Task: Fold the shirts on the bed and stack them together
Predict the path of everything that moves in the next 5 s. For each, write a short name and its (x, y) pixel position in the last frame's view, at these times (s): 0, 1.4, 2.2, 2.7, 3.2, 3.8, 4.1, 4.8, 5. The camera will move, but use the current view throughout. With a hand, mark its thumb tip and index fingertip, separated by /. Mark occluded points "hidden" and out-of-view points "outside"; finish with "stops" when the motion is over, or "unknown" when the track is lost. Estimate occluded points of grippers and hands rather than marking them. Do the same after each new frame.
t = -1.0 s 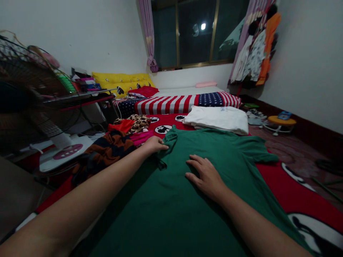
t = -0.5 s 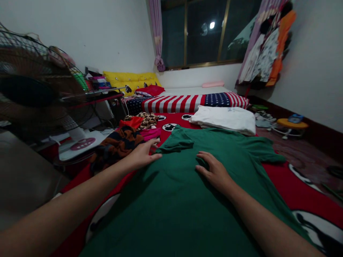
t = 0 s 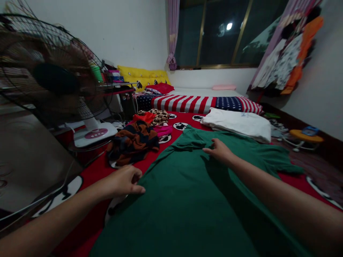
green T-shirt: (201, 189) (224, 183) (222, 175) (220, 170) (220, 167) (218, 166) (221, 177) (222, 188) (220, 189)
right hand: (203, 149)/(210, 142) (216, 136)/(220, 135) (225, 144)/(223, 137) (217, 135)/(220, 133) (200, 123)/(200, 123) (191, 125)/(192, 125) (195, 133)/(195, 129) (218, 213)/(204, 206) (224, 217)/(211, 213)

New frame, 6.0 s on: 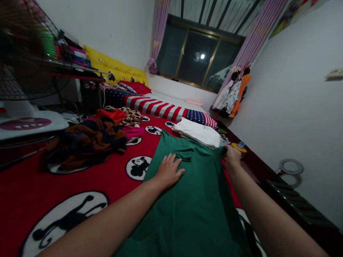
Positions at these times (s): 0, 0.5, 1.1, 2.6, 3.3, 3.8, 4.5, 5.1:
green T-shirt: (188, 189) (171, 186) (176, 203) (171, 191) (175, 185) (174, 184) (176, 182) (177, 181)
left hand: (184, 169)/(181, 160) (172, 155)/(173, 151) (177, 164)/(182, 162) (181, 166)/(181, 159) (181, 169)/(186, 169) (183, 169)/(186, 167) (176, 160)/(170, 147) (176, 160)/(169, 148)
right hand: (218, 140)/(216, 141) (170, 151)/(171, 145) (213, 202)/(209, 194) (186, 182)/(183, 181) (180, 130)/(181, 133) (172, 135)/(176, 137) (192, 140)/(194, 140) (182, 137)/(182, 136)

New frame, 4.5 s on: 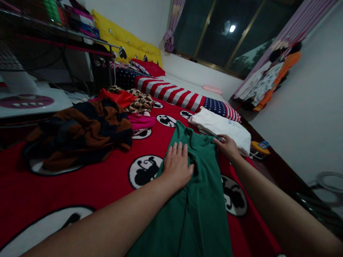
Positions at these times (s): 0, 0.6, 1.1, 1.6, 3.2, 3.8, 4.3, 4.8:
green T-shirt: (190, 189) (192, 191) (193, 187) (186, 209) (218, 210) (196, 185) (197, 187) (192, 213)
left hand: (193, 164)/(186, 145) (194, 164)/(185, 146) (194, 164)/(185, 147) (185, 155)/(189, 148) unknown
right hand: (216, 139)/(216, 138) (202, 134)/(202, 132) (189, 131)/(190, 130) (209, 172)/(206, 163) (253, 219)/(238, 210) (224, 196)/(226, 171) (223, 240)/(211, 211) (235, 198)/(224, 189)

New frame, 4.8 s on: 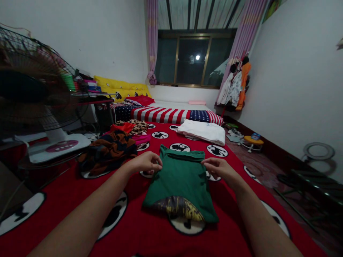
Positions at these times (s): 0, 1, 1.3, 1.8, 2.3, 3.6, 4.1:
left hand: (163, 170)/(162, 168) (170, 150)/(172, 151) (174, 153)/(172, 156) (172, 151)/(173, 152) (181, 161)/(176, 164) (170, 156)/(178, 150) (187, 164)/(185, 156)
right hand: (202, 164)/(200, 165) (202, 155)/(201, 153) (201, 153)/(199, 154) (203, 157)/(201, 155) (194, 158)/(194, 158) (205, 156)/(200, 148) (194, 157)/(196, 153)

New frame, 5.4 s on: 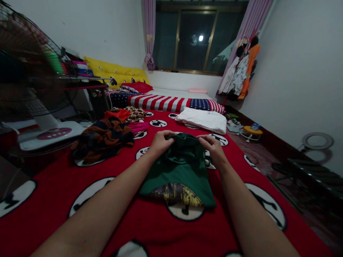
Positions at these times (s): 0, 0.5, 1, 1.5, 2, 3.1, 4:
left hand: (175, 140)/(178, 136) (173, 140)/(175, 136) (174, 140)/(175, 137) (179, 143)/(180, 139) (180, 142)/(181, 139) (166, 139)/(162, 131) (189, 141)/(188, 144)
right hand: (198, 141)/(197, 141) (196, 156)/(199, 155) (199, 141)/(201, 141) (187, 149)/(195, 130) (188, 155)/(192, 133) (198, 145)/(201, 141) (194, 150)/(190, 142)

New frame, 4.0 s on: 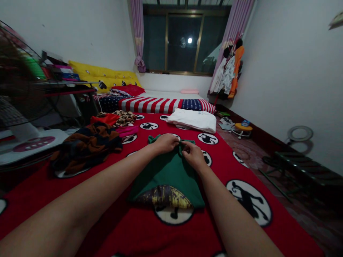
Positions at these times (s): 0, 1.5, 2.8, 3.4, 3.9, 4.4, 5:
green T-shirt: (169, 173) (168, 165) (170, 167) (169, 162) (165, 154) (166, 158) (166, 157)
left hand: (178, 143)/(178, 145) (158, 134)/(157, 128) (154, 145)/(149, 135) (156, 135)/(157, 126) (139, 159)/(148, 135) (162, 155)/(164, 142) (165, 165)/(166, 152)
right hand: (184, 151)/(180, 143) (187, 143)/(184, 138) (187, 147)/(192, 139) (189, 136)/(188, 133) (201, 161)/(196, 159) (176, 153)/(174, 145) (173, 162)/(172, 152)

